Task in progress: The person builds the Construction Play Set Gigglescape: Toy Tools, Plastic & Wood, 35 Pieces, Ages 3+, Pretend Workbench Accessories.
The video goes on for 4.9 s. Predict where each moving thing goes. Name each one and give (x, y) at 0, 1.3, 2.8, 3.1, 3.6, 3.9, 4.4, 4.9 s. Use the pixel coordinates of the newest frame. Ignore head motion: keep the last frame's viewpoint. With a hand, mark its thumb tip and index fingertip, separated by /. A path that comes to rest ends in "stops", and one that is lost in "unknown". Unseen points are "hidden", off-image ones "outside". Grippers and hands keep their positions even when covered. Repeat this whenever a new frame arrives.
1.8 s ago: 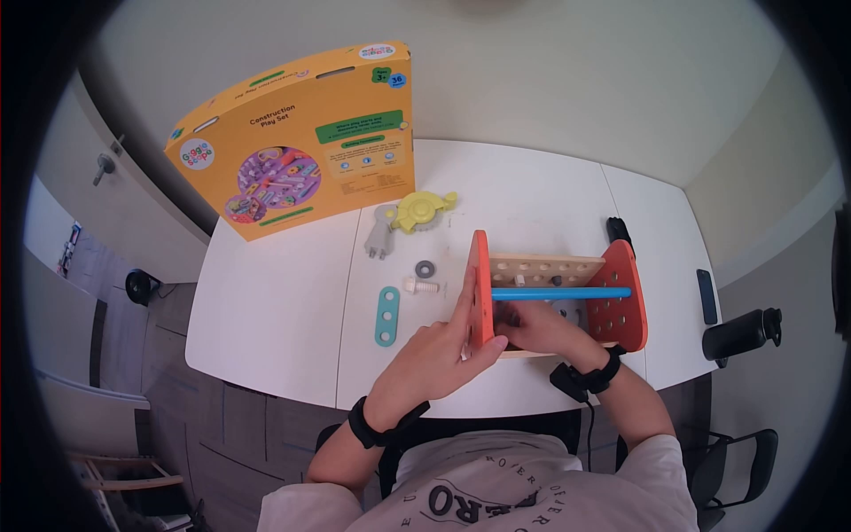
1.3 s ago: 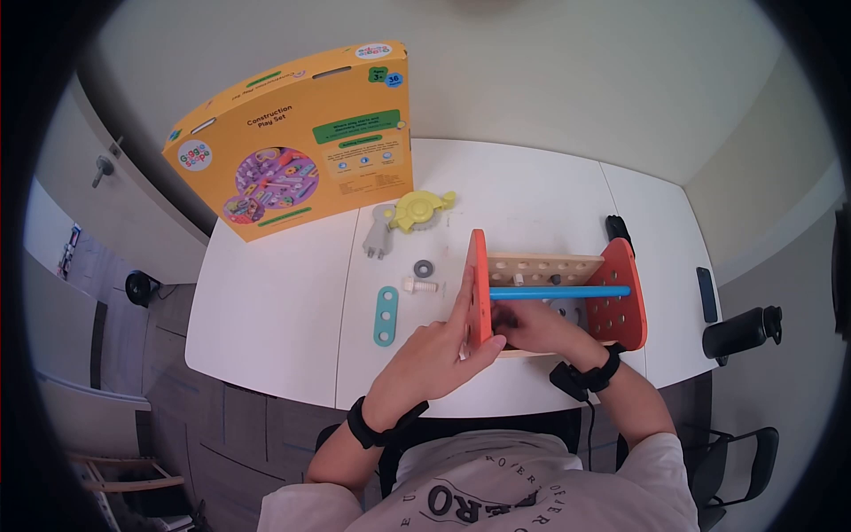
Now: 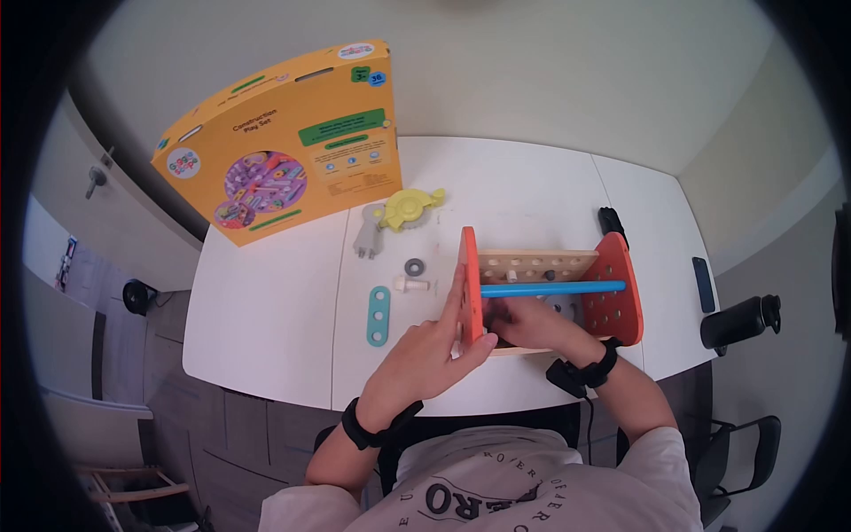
right hand: (490, 327)/(485, 310) (492, 329)/(477, 314) (488, 335)/(471, 315) (488, 335)/(471, 314) (488, 333)/(473, 313) (478, 343)/(475, 325) (478, 340)/(477, 329) (479, 343)/(476, 333)

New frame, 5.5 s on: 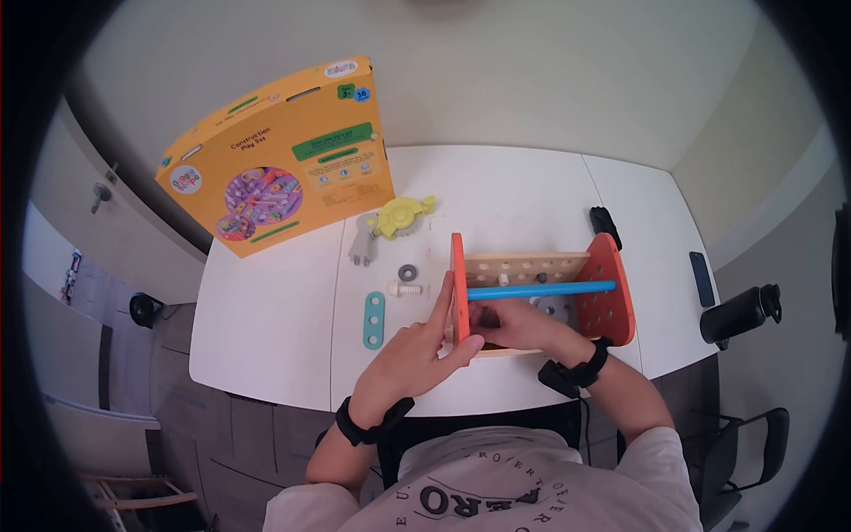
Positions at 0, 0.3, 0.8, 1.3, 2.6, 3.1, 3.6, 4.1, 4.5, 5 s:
wooden toy toolbox with red ends and blue handle: (540, 295) (540, 298) (540, 298) (540, 298) (540, 298) (540, 298) (537, 310) (545, 316) stops
gray plastic nut: (408, 273) (408, 273) (408, 273) (408, 262) (564, 331) (544, 331) (548, 325) (546, 279) (535, 287) (525, 288)
white plastic nut: hidden (468, 337) (468, 337) (468, 337) (468, 337) (468, 337) (478, 361) hidden hidden hidden
left hand: (478, 340)/(447, 277) (426, 319)/(405, 270) (409, 280)/(406, 259) (412, 277)/(409, 260) (562, 365)/(574, 309) (478, 265)/(461, 229) (477, 299)/(454, 272) (499, 389)/(472, 361) (510, 399)/(485, 376) (515, 341)/(493, 283)
right hand: (467, 335)/(465, 323) (491, 328)/(489, 311) (545, 332)/(548, 317) (546, 329)/(550, 318) (560, 346)/(556, 328) (545, 341)/(547, 329) (543, 332)/(549, 318) (543, 294)/(548, 281) (519, 301)/(523, 291) (519, 300)/(523, 291)

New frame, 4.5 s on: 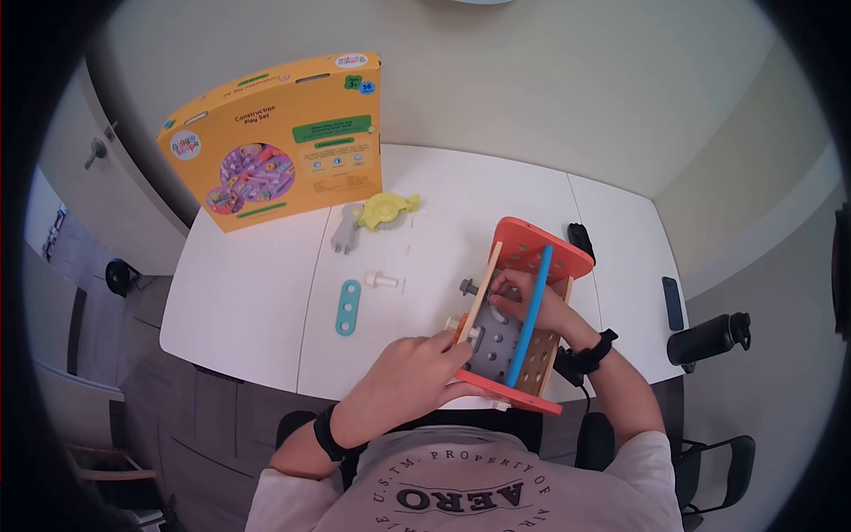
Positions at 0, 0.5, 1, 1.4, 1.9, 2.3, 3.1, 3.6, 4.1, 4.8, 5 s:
left hand: (475, 390)/(453, 365) (484, 337)/(467, 281) (475, 334)/(472, 277) (474, 332)/(472, 278) stops
right hand: (491, 302)/(495, 293) (490, 300)/(495, 292) (500, 297)/(503, 291) (503, 305)/(503, 296) (505, 294)/(503, 288) (508, 300)/(504, 293) (514, 306)/(504, 286) (513, 311)/(502, 292) stops

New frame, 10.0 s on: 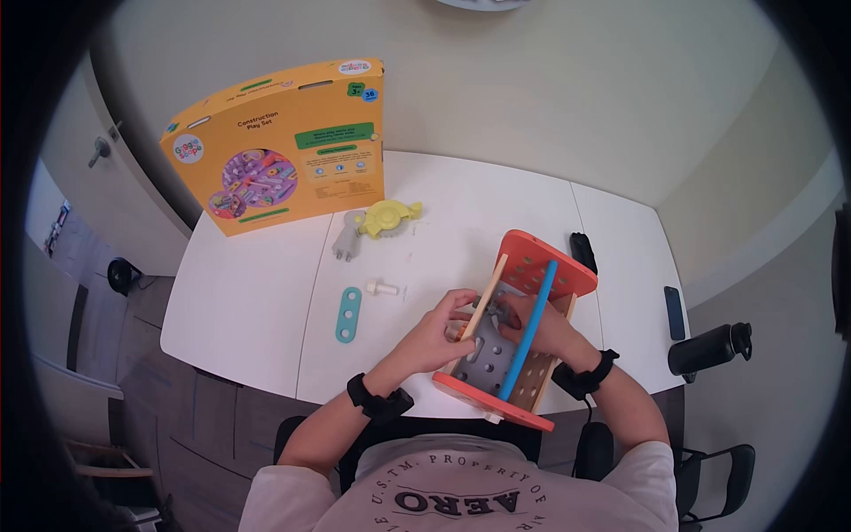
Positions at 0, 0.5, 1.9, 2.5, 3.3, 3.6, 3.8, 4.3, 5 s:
left hand: (472, 343)/(475, 296) (473, 343)/(475, 296) (472, 343)/(475, 296) (473, 343)/(475, 296) (473, 344)/(476, 297) (474, 344)/(476, 296) (474, 344)/(475, 296) (469, 330)/(458, 282) (375, 292)/(371, 276)
right hand: (503, 329)/(500, 306) (502, 325)/(501, 303) (501, 327)/(500, 302) (499, 325)/(496, 299) (498, 330)/(497, 305) (500, 331)/(497, 305) (500, 329)/(497, 303) (514, 372)/(504, 343) (525, 416)/(514, 399)

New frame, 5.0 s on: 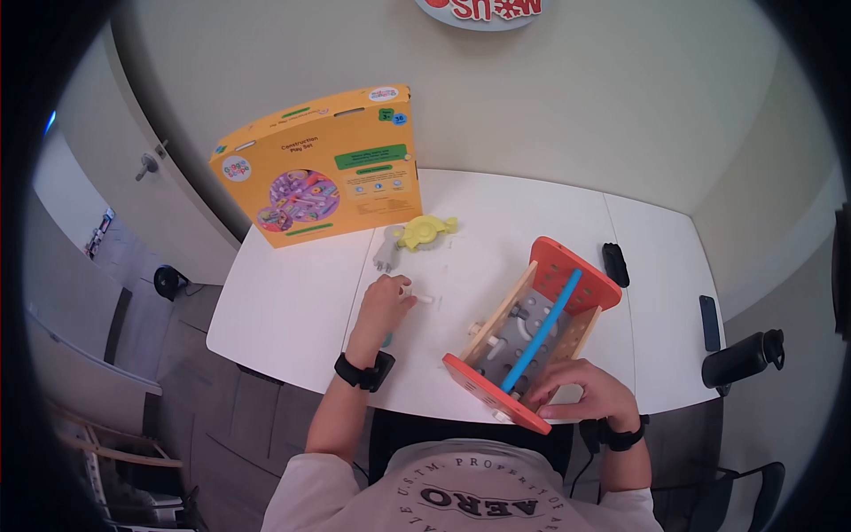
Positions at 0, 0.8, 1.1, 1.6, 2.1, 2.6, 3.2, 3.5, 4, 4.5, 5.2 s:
wooden toy toolbox with red ends and blue handle: (532, 335) (523, 332) (517, 331) (509, 338) (499, 344) (506, 340) (514, 316) (512, 317) (516, 311) (515, 279) (517, 280)
gray plastic nut: (516, 311) (513, 306) (511, 306) (498, 319) (490, 322) (503, 316) (518, 301) (525, 294) (530, 289) (541, 246) (539, 250)
white plastic bolt: (416, 297) (424, 292) (424, 282) (409, 278) (407, 289) (412, 349) (422, 299) (414, 320) (411, 314) (400, 295) (396, 296)
white plastic nut: hidden hidden hidden hidden hidden hidden (452, 350) (447, 347) (451, 343) (456, 286) (449, 295)
left hand: (412, 301)/(408, 286) (423, 297)/(417, 285) (423, 287)/(418, 272) (409, 283)/(404, 267) (405, 277)/(398, 284) (422, 324)/(414, 345) (419, 272)/(431, 288) (422, 289)/(429, 312) (437, 293)/(429, 314) (431, 291)/(429, 299) (409, 270)/(428, 282)
right hand: (542, 418)/(532, 402) (514, 426)/(510, 405) (487, 425)/(490, 400) (459, 406)/(476, 384) (481, 369)/(494, 349) (571, 284)/(570, 285) (596, 285)/(574, 288) (604, 294)/(576, 296) (596, 288)/(575, 292) (604, 291)/(592, 272) (591, 307)/(596, 273)

